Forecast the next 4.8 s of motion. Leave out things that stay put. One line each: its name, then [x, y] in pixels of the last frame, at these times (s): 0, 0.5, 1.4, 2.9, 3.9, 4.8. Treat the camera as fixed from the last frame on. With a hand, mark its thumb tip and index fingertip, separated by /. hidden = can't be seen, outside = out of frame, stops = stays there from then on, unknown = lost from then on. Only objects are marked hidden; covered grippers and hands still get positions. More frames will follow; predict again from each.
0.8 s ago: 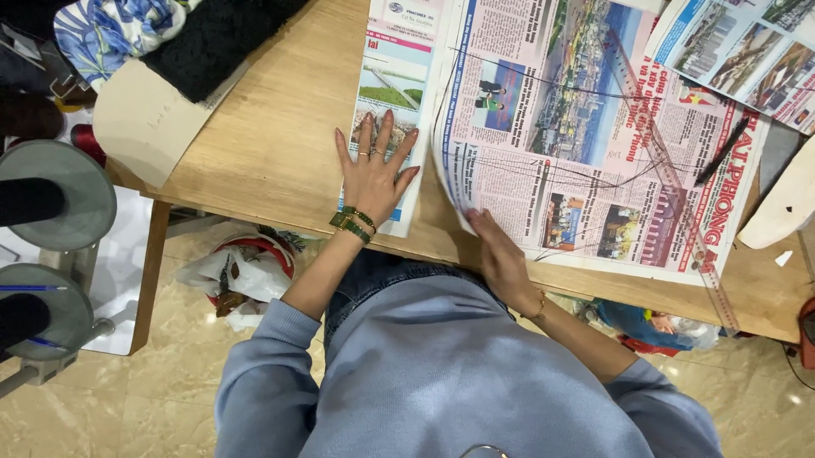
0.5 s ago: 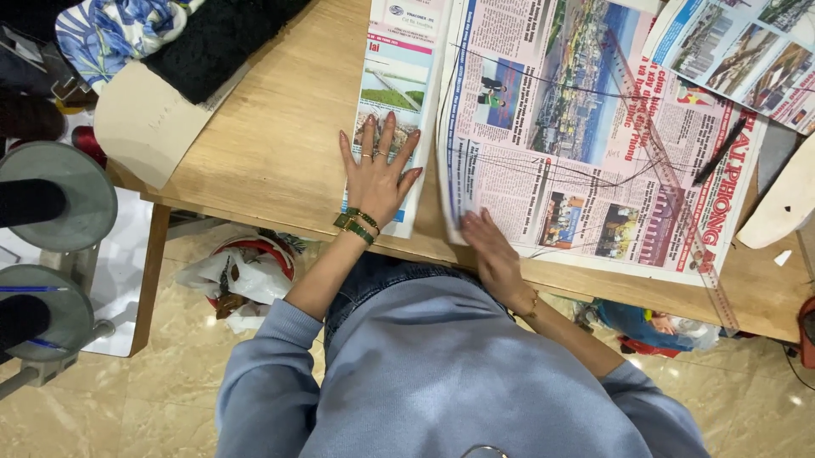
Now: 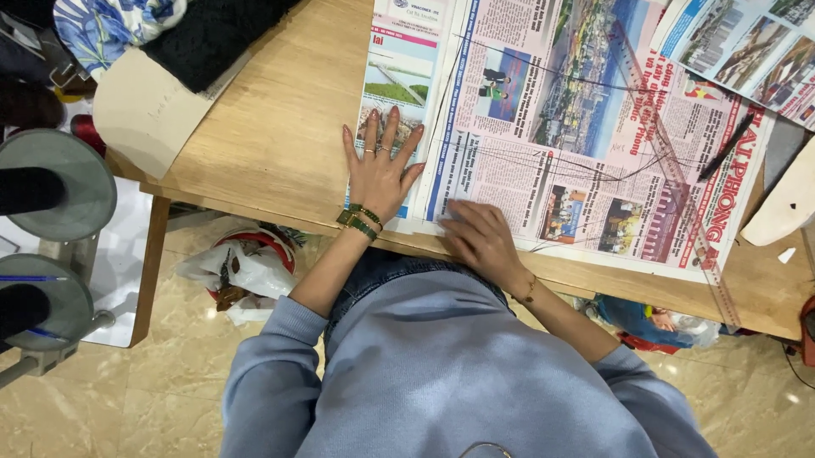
left hand: [425, 162]/[423, 129] [421, 158]/[423, 126] [430, 164]/[425, 125] [464, 263]/[458, 239] [471, 272]/[453, 230] [461, 275]/[451, 233]
right hand: [445, 235]/[440, 221] [415, 208]/[420, 170] [425, 202]/[432, 155] [416, 210]/[419, 140] [450, 36]/outside [456, 16]/outside

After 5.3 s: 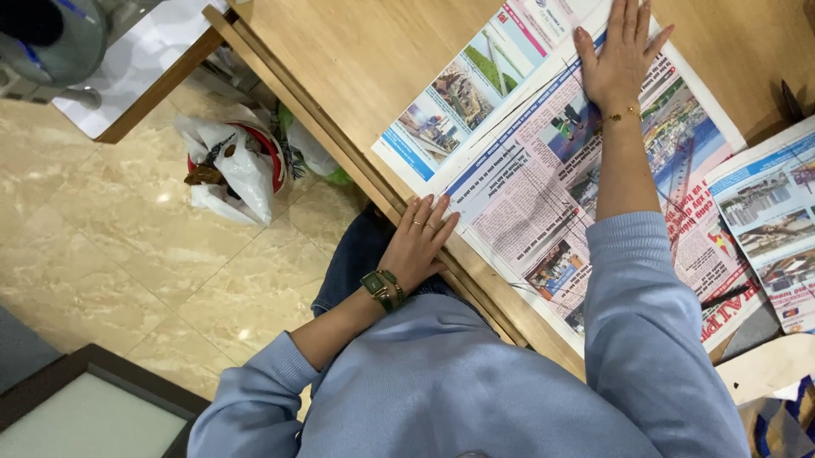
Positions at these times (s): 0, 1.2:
right hand: [579, 33]/outside [556, 267]/[598, 251]

